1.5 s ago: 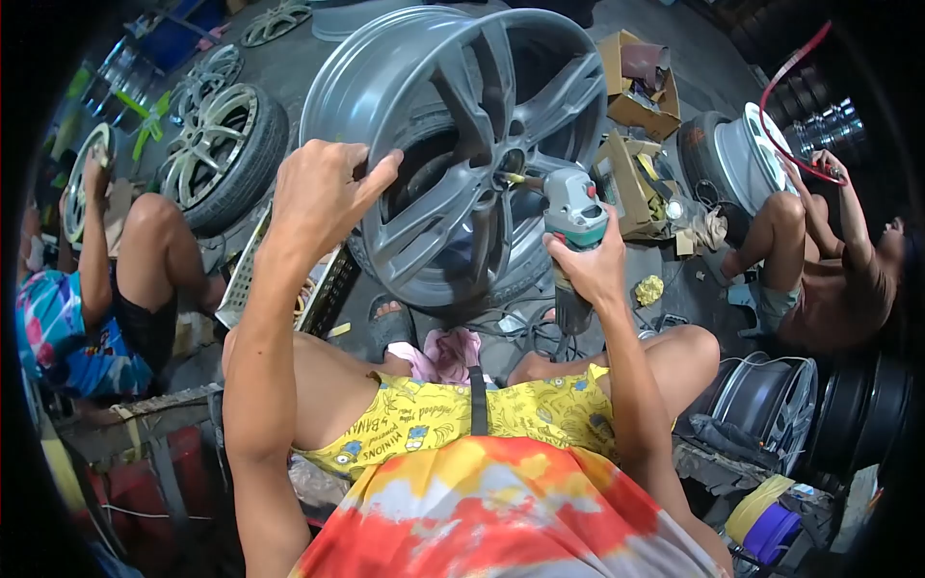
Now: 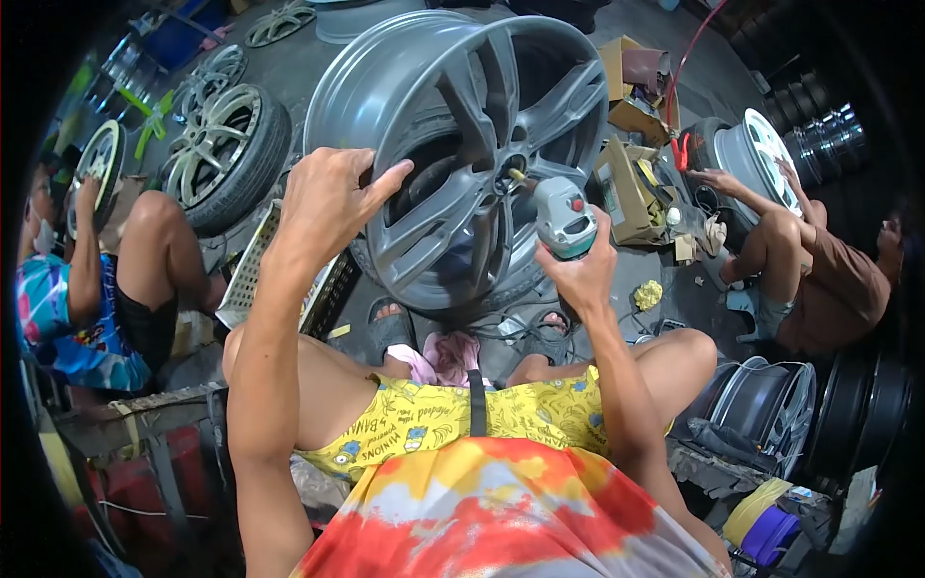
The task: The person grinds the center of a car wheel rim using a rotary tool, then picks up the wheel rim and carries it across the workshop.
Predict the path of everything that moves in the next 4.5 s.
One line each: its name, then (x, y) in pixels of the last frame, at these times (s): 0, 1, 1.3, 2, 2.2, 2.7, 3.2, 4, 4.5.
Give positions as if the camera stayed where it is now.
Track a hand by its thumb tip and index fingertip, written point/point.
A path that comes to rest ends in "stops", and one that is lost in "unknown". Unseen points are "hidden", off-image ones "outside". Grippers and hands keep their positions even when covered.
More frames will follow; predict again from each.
green and silver rotary grinder: (568, 236) (579, 216) (579, 220) (595, 238) (581, 252) (589, 247) (736, 268) (764, 214) (674, 243)
left hand: (403, 163)/(354, 182) (404, 164)/(350, 187) (404, 163)/(354, 187) (399, 165)/(353, 182) (403, 166)/(355, 185) (399, 165)/(352, 185) (499, 182)/(431, 201) (710, 273)/(713, 241) (647, 295)/(649, 270)
right hand: (541, 240)/(584, 202) (560, 226)/(594, 190) (559, 233)/(595, 201) (567, 241)/(605, 210) (556, 255)/(587, 229) (559, 251)/(599, 221) (715, 253)/(711, 230) (744, 221)/(773, 193) (646, 247)/(662, 241)

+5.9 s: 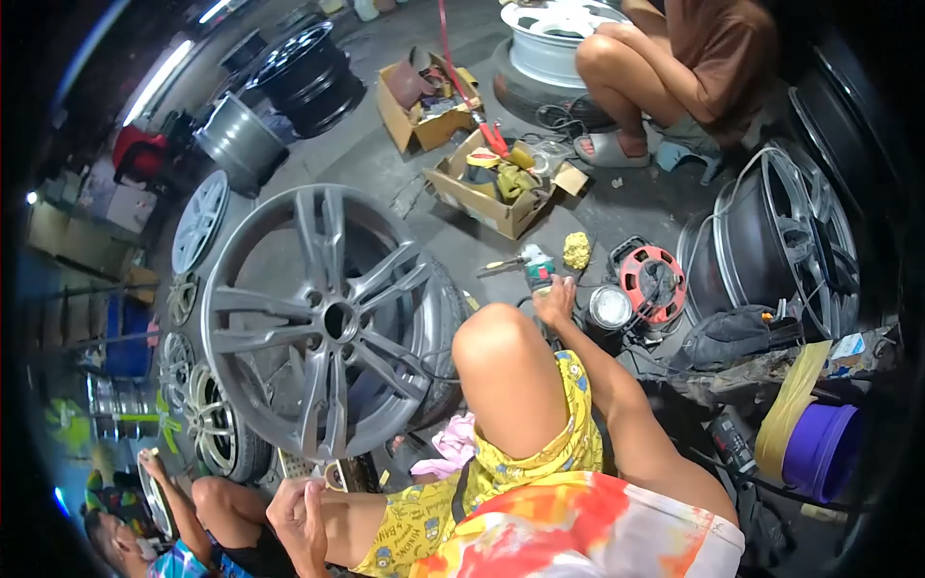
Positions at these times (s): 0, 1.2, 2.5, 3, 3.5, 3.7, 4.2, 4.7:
green and silver rotary grinder: (541, 279) (504, 280) (504, 280) hidden hidden hidden hidden hidden
gray double-spoke wheel rim: (330, 318) (330, 318) (324, 322) (356, 321) (370, 313) (362, 307) (337, 276) (347, 269)
left hand: (310, 481)/(317, 486) (278, 512)/(285, 529) (262, 500)/(281, 532) (258, 529)/(277, 549) (231, 560)/(252, 577) (226, 564)/outside (151, 481)/(162, 497) (98, 334)/(103, 346)
right hand: (534, 292)/(553, 273) (319, 225)/(317, 222) (222, 292)/(267, 293) (280, 295)/(323, 277) (338, 291)/(324, 261) (328, 291)/(318, 261) (269, 312)/(289, 319) (225, 326)/(239, 338)

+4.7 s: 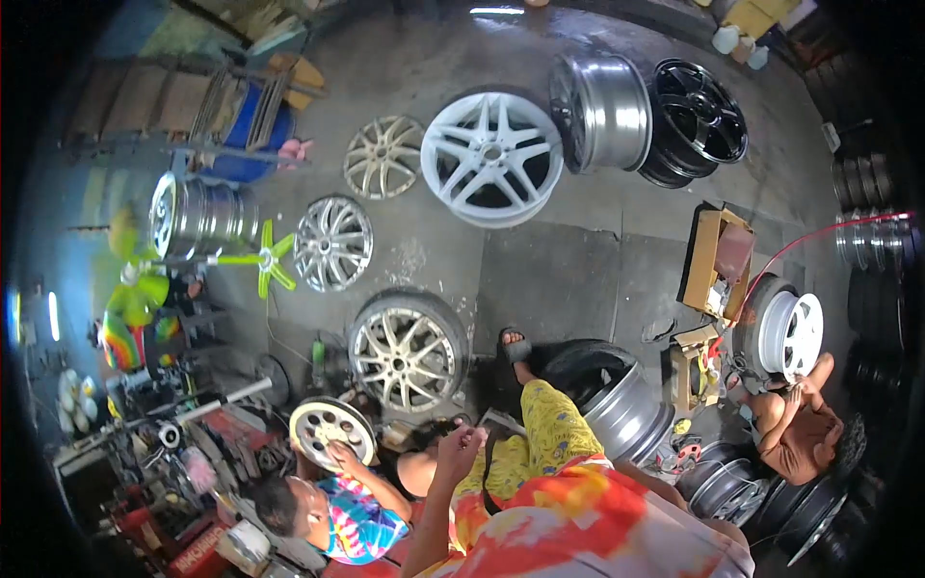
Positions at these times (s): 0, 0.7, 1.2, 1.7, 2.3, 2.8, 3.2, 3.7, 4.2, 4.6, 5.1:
shiny silver-gray wheel rim: (603, 113) (603, 113) (603, 113) (603, 113) (600, 103) (592, 70) (585, 56) (581, 52) (585, 54) (568, 46) (538, 39)
left hand: (481, 428)/(480, 435) (437, 370)/(440, 382) (498, 151)/(499, 167) (591, 112)/(580, 124) (569, 64)/(565, 78) (573, 61)/(564, 69) (559, 28)/(553, 38) (554, 21)/(547, 28) (557, 24)/(551, 33) (527, 33)/(527, 42) (511, 32)/(516, 40)
right hand: (604, 455)/(604, 460) (606, 391)/(607, 394) (650, 252)/(649, 263) (658, 143)/(660, 146) (631, 80)/(632, 84) (623, 61)/(629, 63) (613, 39)/(622, 44) (603, 25)/(610, 30) (605, 29)/(603, 34) (577, 16)/(572, 18) (537, 3)/(529, 4)

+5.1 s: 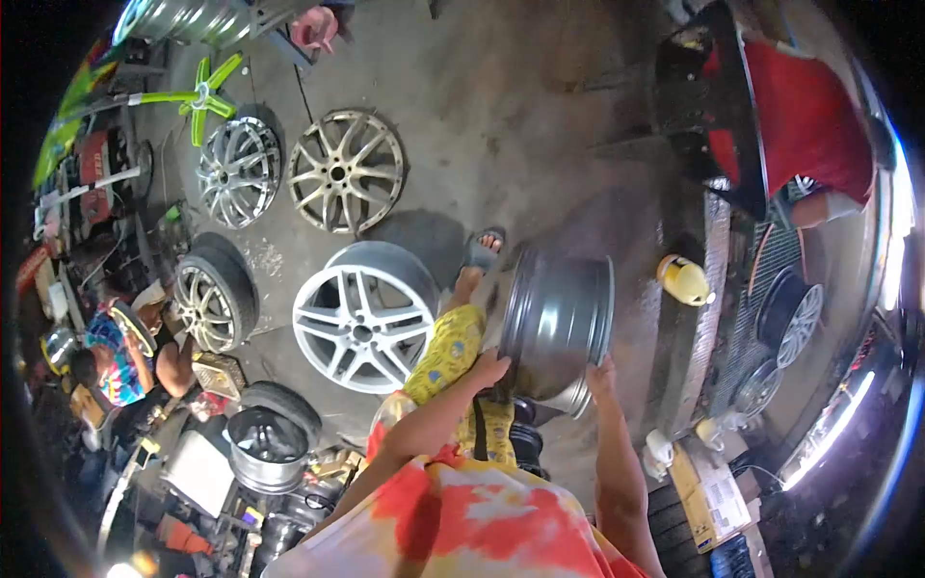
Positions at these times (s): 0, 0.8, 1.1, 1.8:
shiny silver-gray wheel rim: (558, 327) (597, 109) outside hidden
left hand: (508, 356)/(506, 351) (424, 229)/(450, 231) outside/(440, 17) unknown
right hand: (591, 360)/(593, 344) (768, 267)/(753, 212) outside unknown

